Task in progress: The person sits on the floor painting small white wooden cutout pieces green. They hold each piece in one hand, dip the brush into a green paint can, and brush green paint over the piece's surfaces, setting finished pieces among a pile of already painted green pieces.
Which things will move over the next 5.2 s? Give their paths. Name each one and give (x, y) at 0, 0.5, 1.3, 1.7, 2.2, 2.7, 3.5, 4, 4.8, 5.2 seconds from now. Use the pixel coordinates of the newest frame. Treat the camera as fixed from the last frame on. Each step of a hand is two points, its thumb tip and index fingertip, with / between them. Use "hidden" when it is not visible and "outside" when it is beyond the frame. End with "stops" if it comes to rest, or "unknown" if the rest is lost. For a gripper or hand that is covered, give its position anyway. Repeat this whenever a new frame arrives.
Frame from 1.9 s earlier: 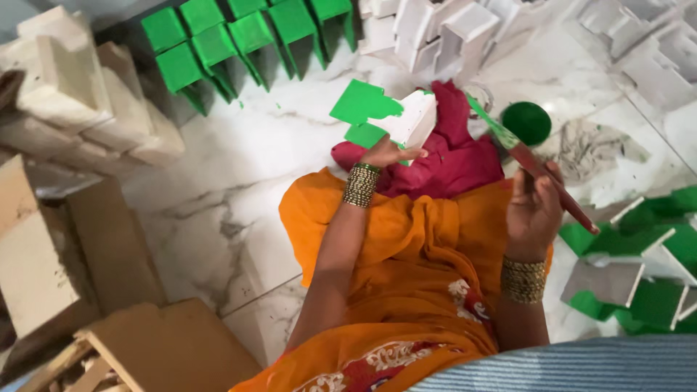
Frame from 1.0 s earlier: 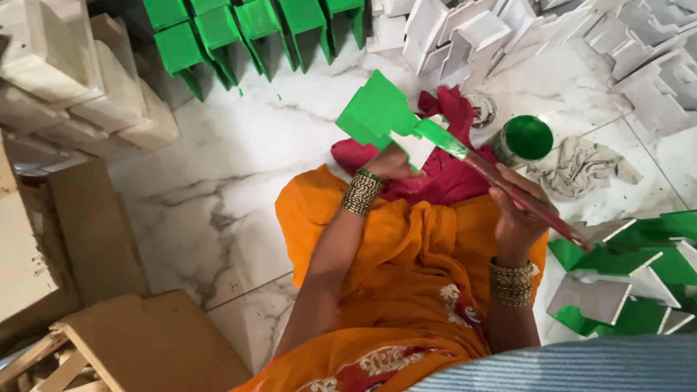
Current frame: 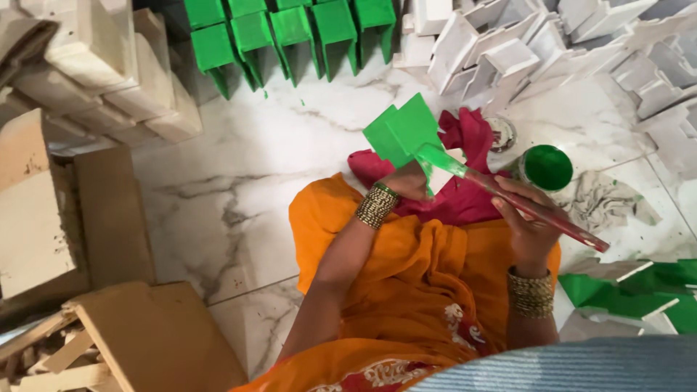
partly green-painted wooden cutout piece: (412, 142) (410, 142) (407, 138) (404, 138) (402, 138) (401, 141) (398, 141) (399, 142) (396, 138) (395, 136)
red-handled paintbrush: (509, 196) (505, 200) (540, 229) (530, 235) (531, 219) (546, 217) (524, 210) (533, 212) (515, 227) (515, 231)
left hand: (434, 193)/(453, 160) (433, 200)/(442, 169) (428, 194)/(430, 181) (424, 198)/(421, 185) (428, 195)/(435, 172) (426, 196)/(434, 177) (421, 195)/(431, 177) stops
right hand: (494, 198)/(508, 181) (491, 202)/(503, 183) (517, 224)/(531, 206) (505, 229)/(515, 214) (510, 214)/(526, 197) (524, 211)/(540, 194) (509, 206)/(521, 191) (515, 205)/(530, 193) (499, 221)/(509, 208) (495, 226)/(506, 214)

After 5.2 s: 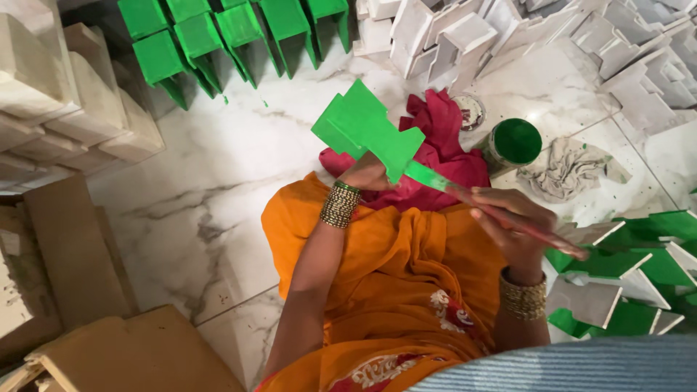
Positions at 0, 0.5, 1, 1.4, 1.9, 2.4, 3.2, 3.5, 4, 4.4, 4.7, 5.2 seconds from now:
partly green-painted wooden cutout piece: (366, 127) (373, 130) (374, 130) (377, 133) (377, 131) (378, 133) (386, 134) (374, 117) (366, 115) (372, 124) (366, 123) (366, 123)
red-handled paintbrush: (492, 211) (452, 191) (458, 193) (515, 194) (542, 193) (521, 176) (488, 155) (508, 156) (457, 147) (453, 146) (476, 158) (475, 161)
left hand: (399, 178)/(403, 161) (402, 189)/(418, 163) (404, 190)/(417, 165) (393, 174)/(412, 145) (394, 174)/(408, 144) (395, 166)/(396, 156) (325, 119)/(381, 110) (310, 124)/(358, 107) (295, 126)/(342, 96) (298, 132)/(344, 100) (293, 131)/(339, 97) (294, 133)/(338, 101)
right hand: (473, 208)/(481, 195) (439, 193)/(449, 180) (444, 193)/(452, 180) (497, 193)/(517, 183) (538, 198)/(562, 188) (532, 179)/(536, 170) (505, 160)/(504, 149) (523, 164)/(524, 152) (480, 163)/(484, 148) (469, 159)/(474, 145) (491, 171)/(496, 158) (487, 170)/(495, 159)

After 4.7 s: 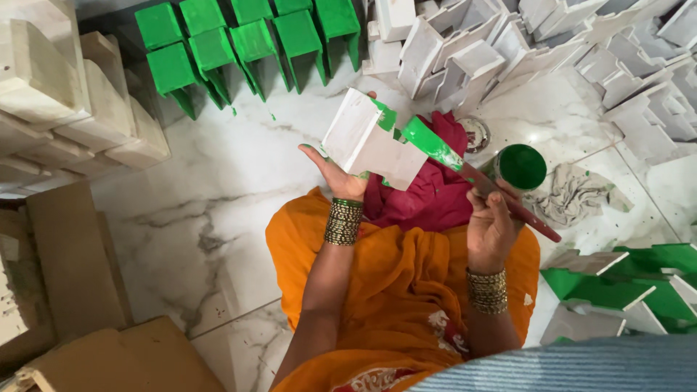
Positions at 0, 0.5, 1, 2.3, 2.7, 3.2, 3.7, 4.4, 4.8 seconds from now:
red-handled paintbrush: (480, 181) (480, 184) (480, 190) (472, 186) (492, 203) (514, 216) (485, 221) (493, 212) (479, 220)
left hand: (299, 145)/(346, 114) (300, 147)/(345, 117) (298, 150)/(341, 120) (299, 142)/(345, 114) (297, 134)/(355, 107) (296, 137)/(352, 111) (297, 139)/(347, 111) (302, 138)/(351, 113) (355, 163)/(308, 134)
right hand: (495, 194)/(501, 182) (492, 194)/(500, 183) (489, 200)/(499, 191) (469, 202)/(483, 210) (484, 215)/(499, 217) (512, 235)/(536, 229) (487, 242)/(508, 229) (489, 223)/(511, 215) (473, 229)/(491, 221)

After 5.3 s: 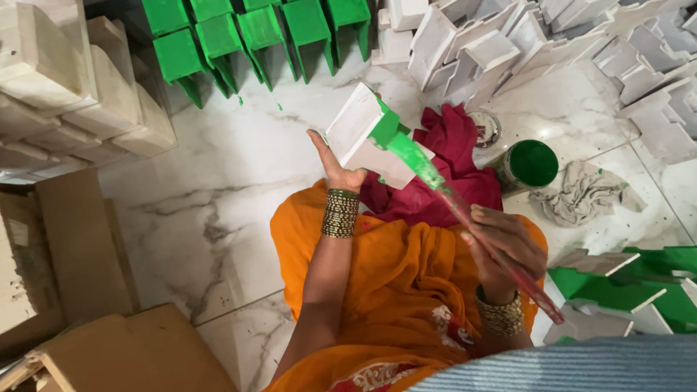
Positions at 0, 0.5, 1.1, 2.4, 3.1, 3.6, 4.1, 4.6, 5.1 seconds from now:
partly green-painted wooden cutout piece: (376, 136) (375, 137) (376, 137) (394, 135) (390, 135) (393, 136) stops
red-handled paintbrush: (467, 218) (468, 228) (440, 214) (468, 198) (469, 200) (458, 208) (468, 205) (496, 213) (509, 216)
left hand: (364, 172)/(312, 130) (365, 164)/(312, 130) (369, 156)/(312, 128) (337, 129)/(382, 113) (333, 129)/(379, 113) (336, 129)/(381, 113) (335, 130)/(379, 115) (333, 131)/(381, 115) (338, 133)/(384, 120)
right hand: (462, 227)/(475, 225) (458, 232)/(472, 226) (432, 221)/(442, 214) (438, 190)/(444, 179) (439, 194)/(450, 182) (430, 201)/(439, 190) (443, 196)/(447, 187) (462, 202)/(474, 190) (471, 202)/(486, 193)

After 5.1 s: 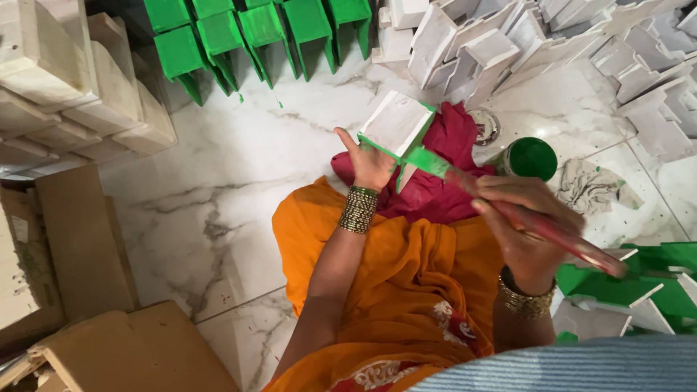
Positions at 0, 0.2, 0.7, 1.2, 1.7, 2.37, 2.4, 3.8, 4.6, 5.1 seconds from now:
partly green-painted wooden cutout piece: (397, 134) (398, 135) (386, 134) (386, 135) (384, 133) (383, 135) (383, 136) (382, 137) (372, 134) (368, 127)
red-handled paintbrush: (511, 210) (488, 203) (467, 208) (488, 223) (498, 230) (476, 221) (467, 221) (494, 206) (465, 207) (525, 201)
left hand: (338, 131)/(383, 118) (337, 130)/(386, 116) (320, 133)/(359, 116) (316, 132)/(361, 112) (312, 134)/(359, 111) (313, 131)/(360, 112) (314, 132)/(360, 113) (311, 131)/(358, 112) (304, 132)/(345, 112) (302, 130)/(345, 106)
right hand: (473, 197)/(488, 187) (455, 192)/(468, 181) (450, 212)/(466, 205) (472, 224)/(492, 220) (476, 225)/(492, 216) (459, 221)/(473, 217) (453, 221)/(467, 218) (475, 202)/(494, 198) (452, 212)/(459, 203) (537, 201)/(539, 196)

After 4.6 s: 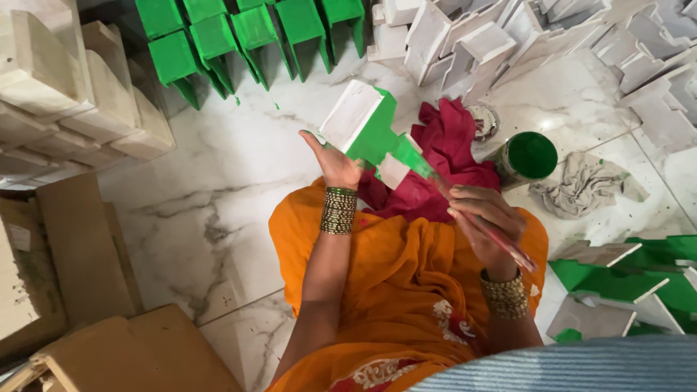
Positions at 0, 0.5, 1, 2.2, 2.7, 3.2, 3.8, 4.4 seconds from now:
partly green-painted wooden cutout piece: (369, 133) (365, 126) (370, 127) (360, 133) (362, 134) (360, 134) (358, 134) (355, 132)
red-handled paintbrush: (463, 205) (525, 197) (500, 181) (490, 187) (494, 190) (477, 177) (480, 180) (490, 188)
left hand: (301, 133)/(342, 111) (299, 131)/(342, 106) (304, 132)/(344, 110) (349, 152)/(289, 130) (326, 153)/(300, 119) (350, 156)/(291, 124) (283, 136)/(335, 98) (332, 148)/(295, 121)
right hand: (450, 210)/(456, 202) (537, 197)/(539, 191) (528, 198)/(529, 189) (514, 200)/(515, 193) (512, 196)/(512, 188) (491, 183)/(494, 176) (492, 185)/(496, 180) (499, 191)/(502, 186)

